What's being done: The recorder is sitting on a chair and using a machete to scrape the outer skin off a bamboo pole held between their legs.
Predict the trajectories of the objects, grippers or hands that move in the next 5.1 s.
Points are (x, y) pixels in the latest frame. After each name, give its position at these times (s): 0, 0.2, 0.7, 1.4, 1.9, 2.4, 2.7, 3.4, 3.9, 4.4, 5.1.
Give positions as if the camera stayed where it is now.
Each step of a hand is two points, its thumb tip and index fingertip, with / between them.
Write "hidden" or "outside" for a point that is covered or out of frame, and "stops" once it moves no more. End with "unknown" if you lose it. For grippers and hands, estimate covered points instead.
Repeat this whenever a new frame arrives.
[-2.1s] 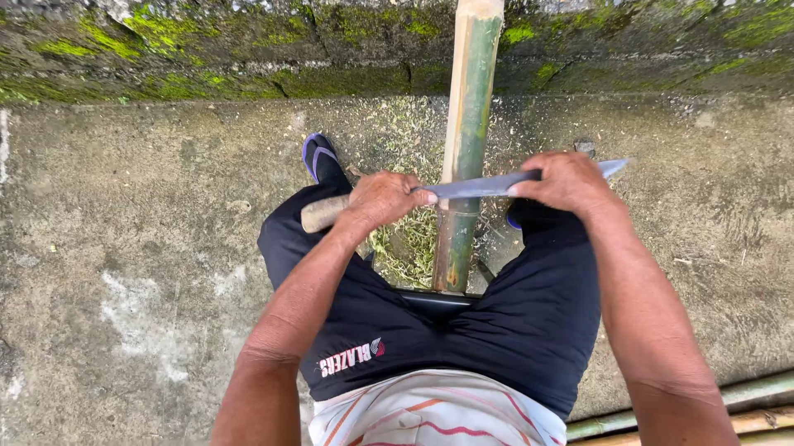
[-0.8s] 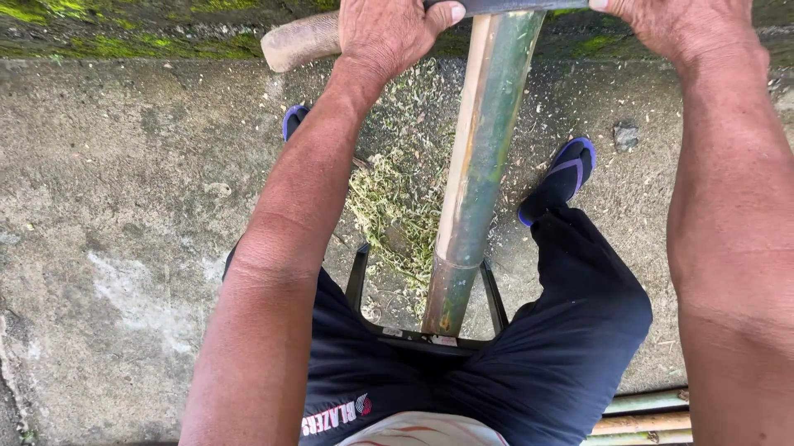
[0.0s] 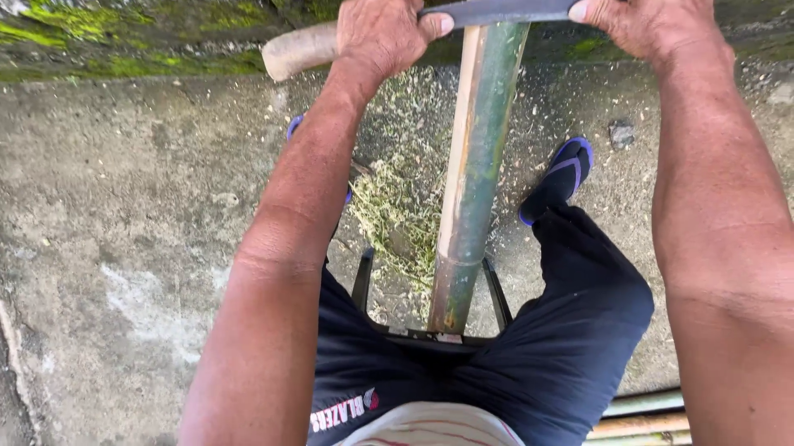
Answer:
machete with wooden handle: (484, 12) (486, 12) (483, 44) (450, 225) (472, 80) (479, 59) (451, 154) (469, 44) (476, 15) (465, 41) (444, 178)
left hand: (451, 31)/(418, 29) (448, 33)/(416, 35) (442, 70)/(412, 71) (424, 231)/(397, 223) (442, 99)/(403, 103) (448, 78)/(411, 85) (422, 166)/(392, 171) (441, 59)/(402, 71) (448, 31)/(414, 41) (439, 57)/(408, 70) (425, 196)/(391, 195)
right hand: (576, 23)/outside (569, 29)/outside (562, 58)/(575, 31) (516, 234)/(533, 212) (545, 90)/(566, 75) (551, 64)/(572, 40) (509, 161)/(529, 148) (540, 50)/(564, 34) (544, 24)/outside (535, 50)/(560, 28) (511, 182)/(528, 168)

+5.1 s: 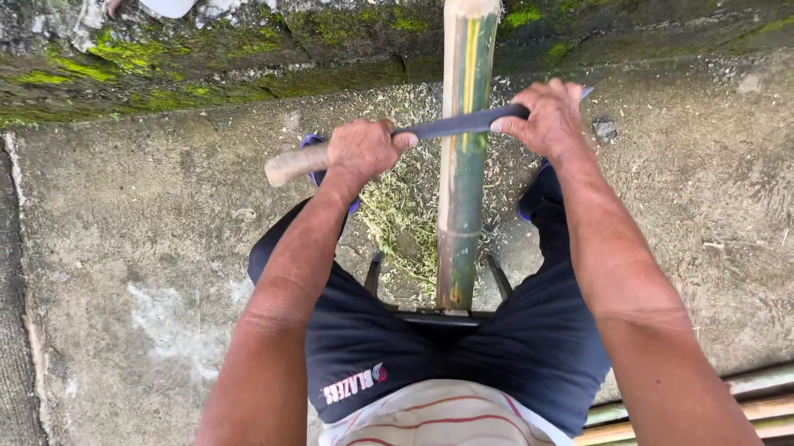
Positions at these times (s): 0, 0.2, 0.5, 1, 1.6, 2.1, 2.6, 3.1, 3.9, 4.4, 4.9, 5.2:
machete with wooden handle: (434, 129) (429, 177) (424, 215) (443, 36) (430, 186) (434, 114) (438, 67) (427, 229) (435, 177) (440, 142) (436, 196) (432, 214)
left hand: (418, 140)/(388, 149) (415, 186)/(387, 188) (413, 217)/(388, 216) (419, 50)/(389, 60) (411, 191)/(385, 199) (414, 121)/(384, 134) (419, 78)/(386, 83) (409, 230)/(381, 235) unknown
right hand: (493, 129)/(508, 118) (485, 181)/(503, 168) (482, 221)/(502, 206) (506, 44)/(519, 22) (488, 189)/(510, 175) (498, 112)/(519, 105) (503, 67)/(514, 41) (485, 236)/(512, 215) unknown

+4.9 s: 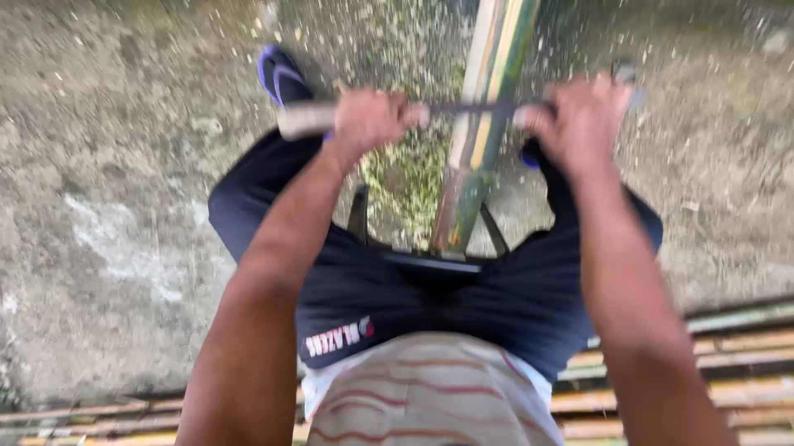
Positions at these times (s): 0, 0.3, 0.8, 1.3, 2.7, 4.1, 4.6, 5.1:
machete with wooden handle: (454, 109) (447, 129) (441, 151) (443, 132) (441, 141) outside outside (451, 96)
left hand: (427, 120)/(394, 120) (425, 125)/(392, 129) (429, 142)/(395, 147) (430, 139)/(403, 139) (428, 137)/(404, 134) outside outside (427, 100)/(402, 108)
right hand: (517, 120)/(543, 105) (509, 136)/(540, 119) (504, 158)/(530, 139) (508, 148)/(525, 136) (512, 148)/(532, 135) outside outside (512, 105)/(532, 96)

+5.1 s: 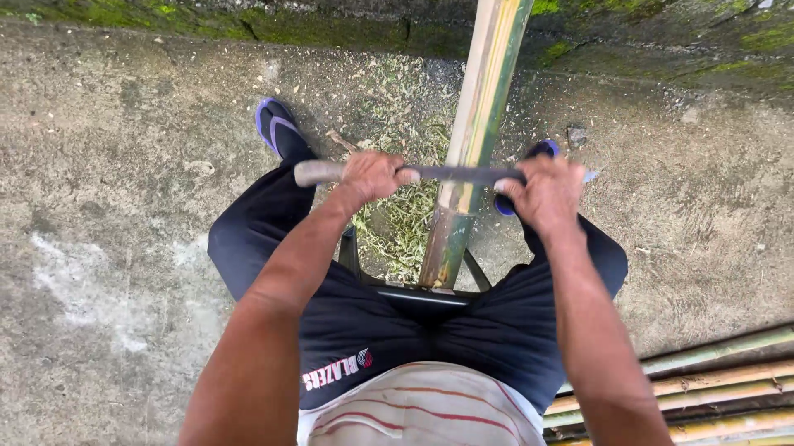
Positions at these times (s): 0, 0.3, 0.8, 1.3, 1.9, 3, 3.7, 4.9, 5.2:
machete with wooden handle: (442, 173) (447, 163) outside (446, 146) (478, 41) (472, 54) (467, 60) (445, 145) (476, 39)
left hand: (420, 176)/(394, 180) (425, 167)/(401, 172) (460, 8)/(428, 15) (428, 141)/(396, 152) (452, 44)/(417, 57) (459, 47)/(420, 62) (453, 51)/(417, 65) (425, 138)/(397, 147) (447, 49)/(415, 62)
right hand: (496, 186)/(513, 178) (501, 177)/(520, 161) (561, 7)/outside (509, 154)/(530, 137) (538, 50)/(557, 45) (538, 69)/(556, 58) (534, 78)/(549, 67) (507, 149)/(529, 130) (537, 47)/(558, 31)

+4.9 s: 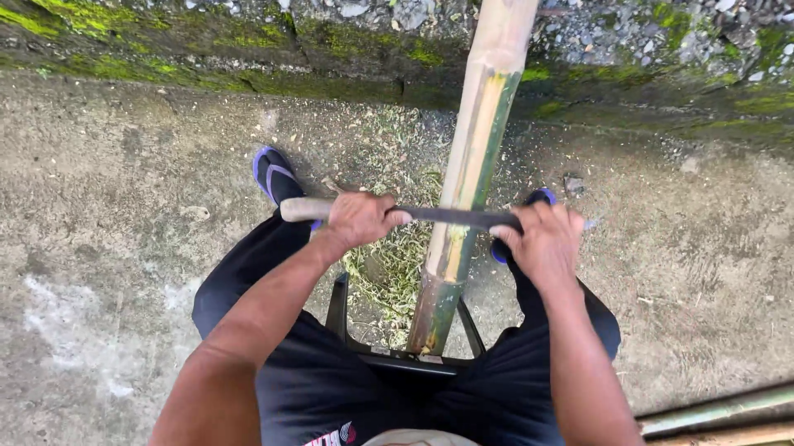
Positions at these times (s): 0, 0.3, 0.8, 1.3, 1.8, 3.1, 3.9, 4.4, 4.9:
machete with wooden handle: (433, 214) (461, 115) (433, 234) (429, 254) (441, 234) (434, 245) (433, 241) (427, 264) (433, 241)
left hand: (412, 207)/(386, 212) (433, 124)/(403, 132) (413, 234)/(385, 237) (413, 254)/(390, 253) (419, 246)/(395, 244) (414, 237)/(394, 239) (414, 248)/(393, 245) (415, 259)/(395, 253) (412, 243)/(392, 238)
right hand: (494, 223)/(517, 203) (521, 127)/(541, 111) (492, 251)/(513, 230) (489, 267)/(507, 253) (497, 262)/(513, 249) (498, 255)/(512, 243) (492, 253)/(507, 237) (492, 276)/(504, 263) (491, 253)/(503, 237)

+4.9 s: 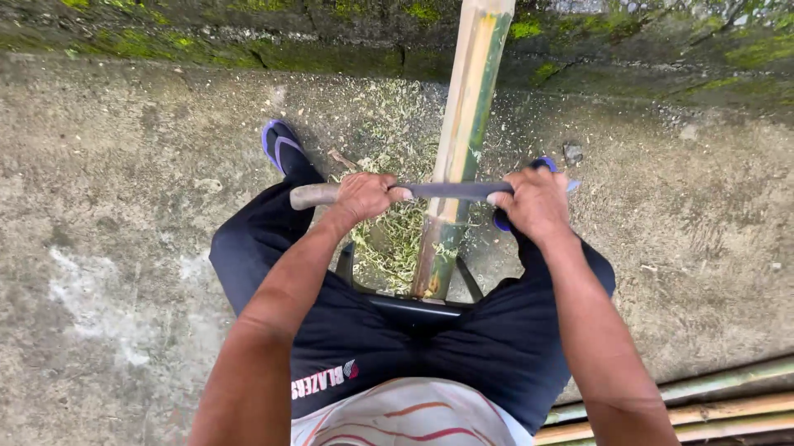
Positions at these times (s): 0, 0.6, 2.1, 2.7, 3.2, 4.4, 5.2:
machete with wooden handle: (433, 191) (460, 20) (442, 153) (430, 203) (434, 208) (432, 205) outside
left hand: (412, 193)/(393, 193) (435, 37)/(413, 52) (420, 163)/(403, 169) (410, 197)/(397, 190) (409, 207)/(395, 207) (415, 203)/(398, 202) (435, 11)/(416, 20)
right hand: (489, 198)/(500, 184) (522, 13)/(537, 1) (495, 157)/(511, 148) (488, 217)/(504, 205) (485, 217)/(503, 208) (489, 214)/(502, 204) outside

